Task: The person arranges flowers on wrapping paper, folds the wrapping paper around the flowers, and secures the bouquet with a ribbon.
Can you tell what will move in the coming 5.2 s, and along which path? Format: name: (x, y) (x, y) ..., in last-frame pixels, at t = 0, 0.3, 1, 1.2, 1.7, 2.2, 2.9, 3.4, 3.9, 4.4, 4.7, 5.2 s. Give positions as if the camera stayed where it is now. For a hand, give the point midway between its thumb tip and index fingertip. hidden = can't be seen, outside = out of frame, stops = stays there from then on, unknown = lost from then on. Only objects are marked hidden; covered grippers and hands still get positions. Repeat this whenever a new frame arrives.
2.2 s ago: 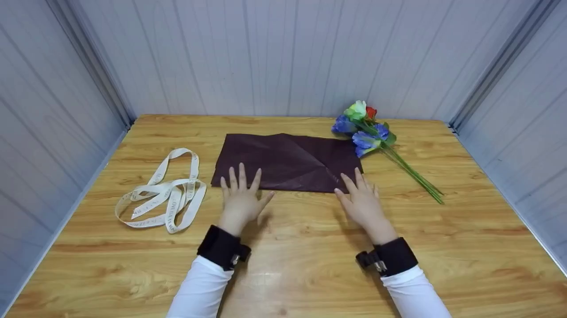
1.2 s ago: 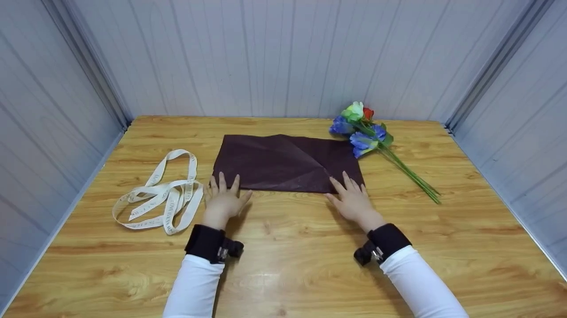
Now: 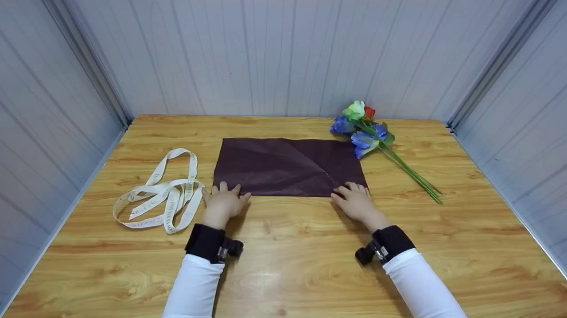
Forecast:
burgundy wrapping paper: (289, 167) (291, 170) (292, 177) (293, 180) (294, 185) (294, 186) (294, 187) (294, 189) (294, 187) (295, 184) (295, 178) (298, 172)
left hand: (242, 187) (241, 188) (241, 189) (241, 188) (241, 188) (239, 203) (227, 184) (217, 180) (218, 176) (218, 170) (217, 168) (214, 167)
right hand: (330, 191) (333, 196) (336, 193) (339, 195) (346, 196) (362, 192) (367, 189) (367, 189) (368, 188) (371, 188) (370, 189) (376, 184)

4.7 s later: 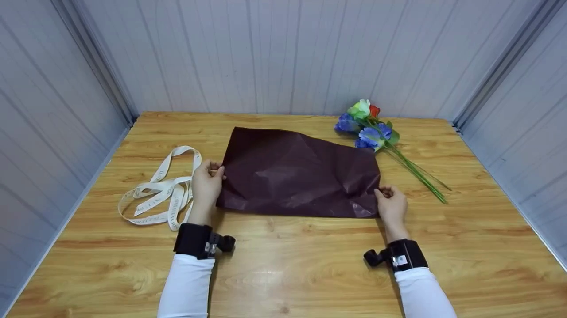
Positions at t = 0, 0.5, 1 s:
left hand: (221, 165) (218, 164) (210, 162)
right hand: (374, 188) (381, 183) (396, 180)

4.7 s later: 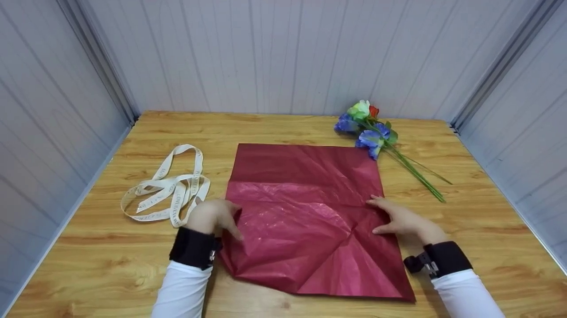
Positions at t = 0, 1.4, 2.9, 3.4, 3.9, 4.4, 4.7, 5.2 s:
right hand: (366, 216) (350, 220) (349, 218) (351, 213) (355, 212) (358, 218) (357, 219) (353, 217)

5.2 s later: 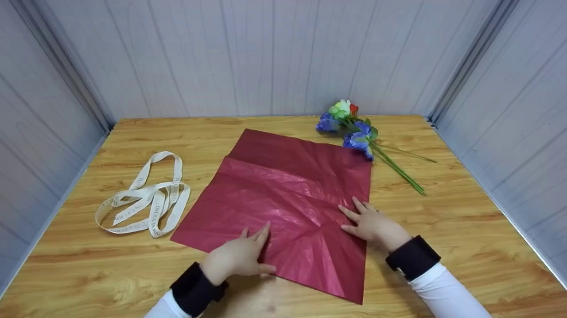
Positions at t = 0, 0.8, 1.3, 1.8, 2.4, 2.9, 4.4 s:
left hand: (272, 244) (248, 222) (264, 246) (260, 240) (271, 252) stops
right hand: (338, 215) (330, 222) (328, 225) (325, 221) (325, 220) (328, 218) (390, 177)

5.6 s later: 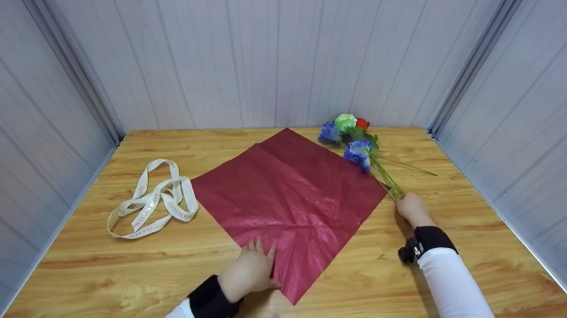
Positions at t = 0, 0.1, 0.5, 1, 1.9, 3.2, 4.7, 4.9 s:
pale green rose: (369, 154) (369, 154) (368, 154) (367, 155) (355, 130) (295, 155) (290, 159) (290, 159)
right hand: (398, 200) (397, 199) (395, 197) (395, 201) (376, 181) (303, 194) (298, 204) (299, 205)

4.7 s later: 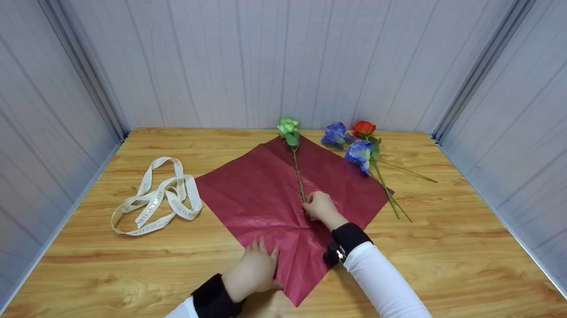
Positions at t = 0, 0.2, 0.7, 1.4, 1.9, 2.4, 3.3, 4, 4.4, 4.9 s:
blue flower: (369, 171) (369, 171) (369, 171) (369, 171) (369, 171) (367, 172) (367, 172) (367, 167) (371, 157) (362, 161)
blue flower: (336, 136) (336, 136) (336, 136) (336, 136) (336, 136) (336, 136) (336, 136) (336, 136) (339, 125) (324, 111)
right hand: (302, 205) (302, 205) (302, 205) (328, 196) (385, 195) (388, 201) (390, 193) (385, 195) (384, 185) (367, 182)

